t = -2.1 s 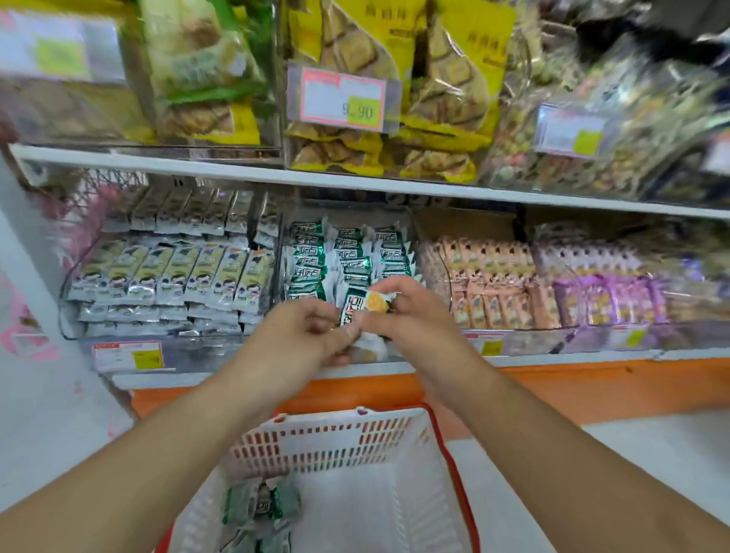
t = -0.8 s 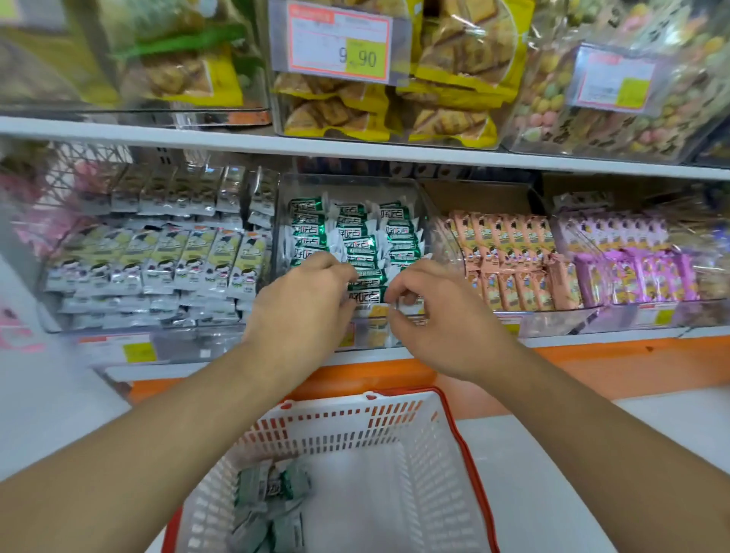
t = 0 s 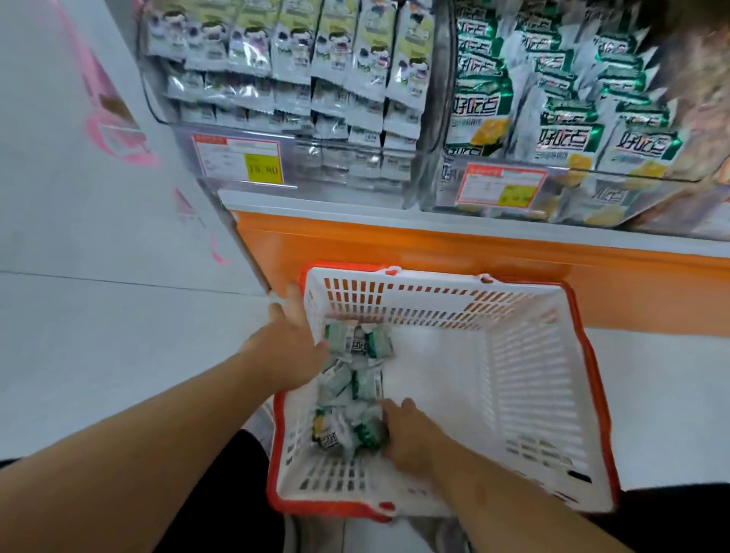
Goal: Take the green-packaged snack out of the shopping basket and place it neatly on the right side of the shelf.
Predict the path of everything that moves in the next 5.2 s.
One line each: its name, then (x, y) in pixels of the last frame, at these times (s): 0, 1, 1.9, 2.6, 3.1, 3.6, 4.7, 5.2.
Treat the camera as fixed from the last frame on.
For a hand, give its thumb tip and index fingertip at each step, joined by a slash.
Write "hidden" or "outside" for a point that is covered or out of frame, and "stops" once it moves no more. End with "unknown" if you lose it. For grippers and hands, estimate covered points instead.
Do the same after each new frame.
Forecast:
green and white snack packet: (374, 424) (494, 175) (478, 131) (479, 121) stops
green and white snack packet: (331, 428) (331, 428) (331, 428) (331, 428) (343, 417) (421, 337) (540, 95) (508, 122)
left hand: (327, 336)/(287, 279) (511, 184)/(482, 184) (412, 196)/(415, 193) (325, 306)/(281, 265) (321, 351)/(297, 324) (359, 314)/(343, 320) (499, 167)/(511, 25) (477, 194)/(499, 96)
right hand: (384, 448)/(382, 411) (501, 200)/(520, 145) (484, 136)/(490, 90) (402, 368)/(397, 345) (354, 427)/(349, 407) (402, 359)/(392, 329) (509, 135)/(529, 92) (504, 147)/(493, 109)

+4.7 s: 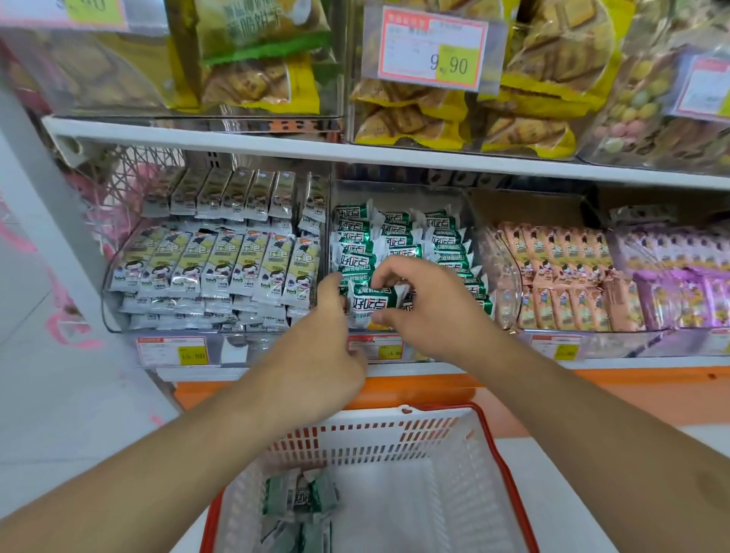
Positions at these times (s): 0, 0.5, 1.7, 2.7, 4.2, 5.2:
green and white snack packet: (372, 302) (362, 314) stops
green and white snack packet: hidden hidden outside (451, 299) (423, 309) (414, 301)
left hand: (360, 344)/(351, 262) (346, 365)/(354, 298) (269, 504)/(228, 441) (406, 266)/(417, 276) (416, 286)/(413, 283) (428, 286)/(426, 293)
right hand: (371, 317)/(375, 292) (370, 324)/(359, 299) outside (454, 313)/(467, 283) (441, 318)/(439, 299) (442, 312)/(433, 280)

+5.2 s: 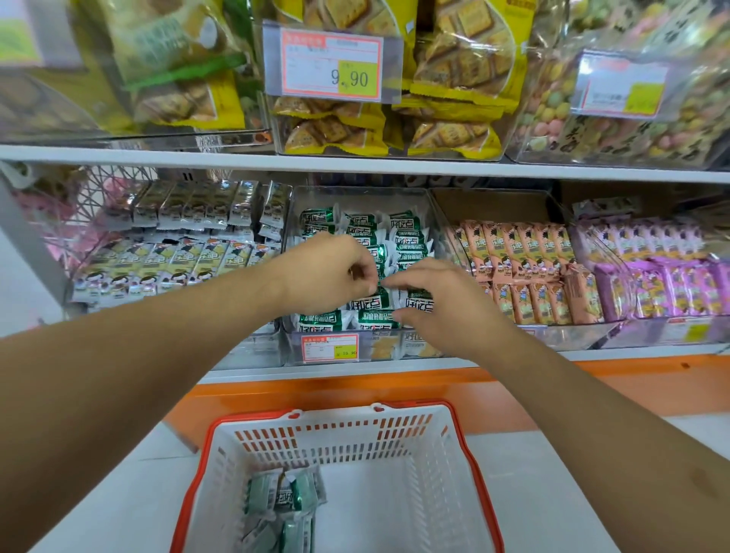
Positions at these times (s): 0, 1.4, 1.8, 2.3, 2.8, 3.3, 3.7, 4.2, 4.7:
green and white snack packet: hidden (297, 502) (412, 308) (433, 308) (427, 311) (424, 317) stops
left hand: (375, 286)/(375, 294) (228, 498)/(184, 445) (337, 440)/(331, 448) (386, 313)/(402, 303) (381, 322)/(397, 305) (378, 325)/(395, 304) (387, 328)/(392, 281) (343, 371)/(356, 345) (234, 489)/(191, 450)
right hand: (392, 311)/(384, 280) (307, 513)/(280, 482) (417, 316)/(412, 288) (435, 316)/(427, 294) (436, 313)/(424, 289) (454, 333)/(421, 304) (457, 335)/(422, 301) (415, 357)/(393, 345) (297, 522)/(290, 473)

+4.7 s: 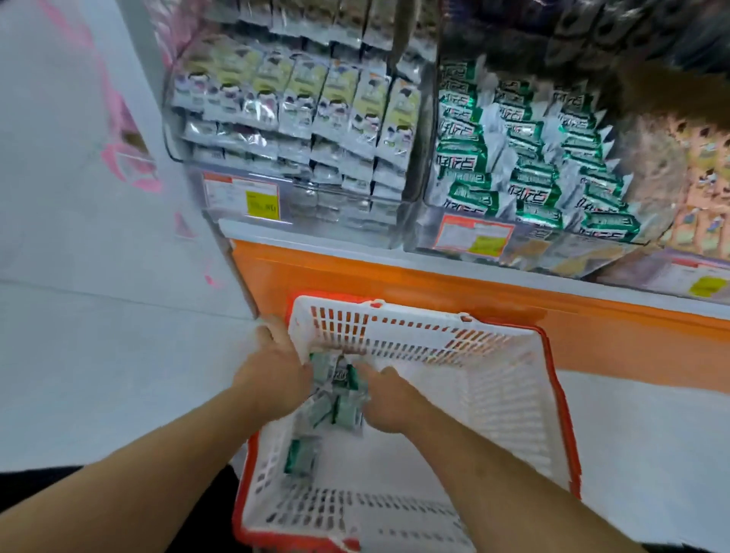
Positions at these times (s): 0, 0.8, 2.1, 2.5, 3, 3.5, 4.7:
green and white snack packet: (356, 375) (389, 351) (461, 47) (462, 42) (465, 48) stops
green and white snack packet: (348, 412) (348, 412) (348, 412) (348, 412) (348, 412) (345, 418) (484, 226)
left hand: (311, 361)/(269, 316) (306, 378)/(266, 321) (423, 229)/(420, 202) (420, 235)/(418, 215) (331, 323)/(321, 309) (316, 386)/(275, 307) (494, 193)/(478, 209)
right hand: (361, 402)/(355, 359) (387, 368)/(377, 330) (451, 50)/(472, 30) (469, 70)/(488, 8) (394, 349)/(387, 325) (338, 450)/(344, 417) (488, 243)/(488, 157)

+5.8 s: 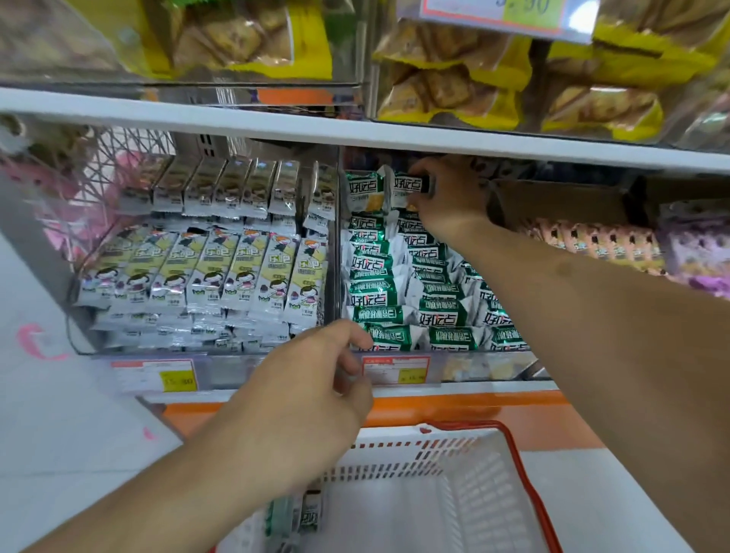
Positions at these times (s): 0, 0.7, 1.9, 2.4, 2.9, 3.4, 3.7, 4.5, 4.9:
green and white snack packet: outside outside outside (416, 423) (471, 210) (455, 193) stops
green and white snack packet: (282, 515) (282, 515) (282, 515) (282, 515) (282, 515) (282, 515) (282, 515) (282, 515) (296, 523)
left hand: (368, 370)/(379, 343) (337, 430)/(343, 417) outside/(226, 484) (411, 431)/(400, 440) (420, 355)/(424, 285) (423, 351)/(430, 288) (417, 349)/(427, 289) (249, 507)/(227, 448) (263, 519)/(258, 491)
right hand: (407, 192)/(410, 172) (417, 383)/(399, 367) outside/(298, 531) (410, 429)/(402, 381) (469, 223)/(472, 184) (457, 203)/(454, 171) (463, 206)/(459, 163) (325, 537)/(299, 479) (273, 531)/(286, 485)

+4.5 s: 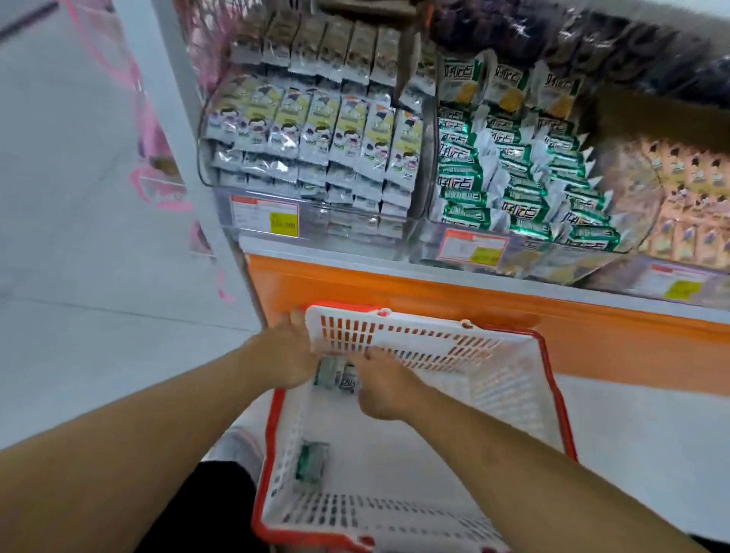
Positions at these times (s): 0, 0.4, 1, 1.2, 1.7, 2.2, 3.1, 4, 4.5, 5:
green and white snack packet: (328, 372) (346, 375) (382, 381) (426, 344) (502, 233) (494, 99) (462, 89) stops
green and white snack packet: (349, 377) (349, 377) (349, 377) (349, 377) (349, 377) (349, 377) (349, 377) (342, 379) (377, 383) (510, 266)
left hand: (316, 350)/(298, 306) (321, 367)/(314, 350) (294, 361)/(295, 348) (424, 379)/(415, 325) (474, 194)/(455, 228) (433, 215)/(458, 195) (444, 234)/(455, 226) (347, 363)/(304, 317) (318, 356)/(307, 338) (502, 210)/(488, 255)
right hand: (369, 390)/(350, 347) (319, 386)/(330, 356) (378, 367)/(377, 371) (414, 327)/(420, 332) (521, 225)/(528, 186) (493, 103)/(505, 80) (484, 120)/(480, 108) (352, 415)/(339, 373) (388, 387)/(364, 368) (546, 275)/(533, 239)

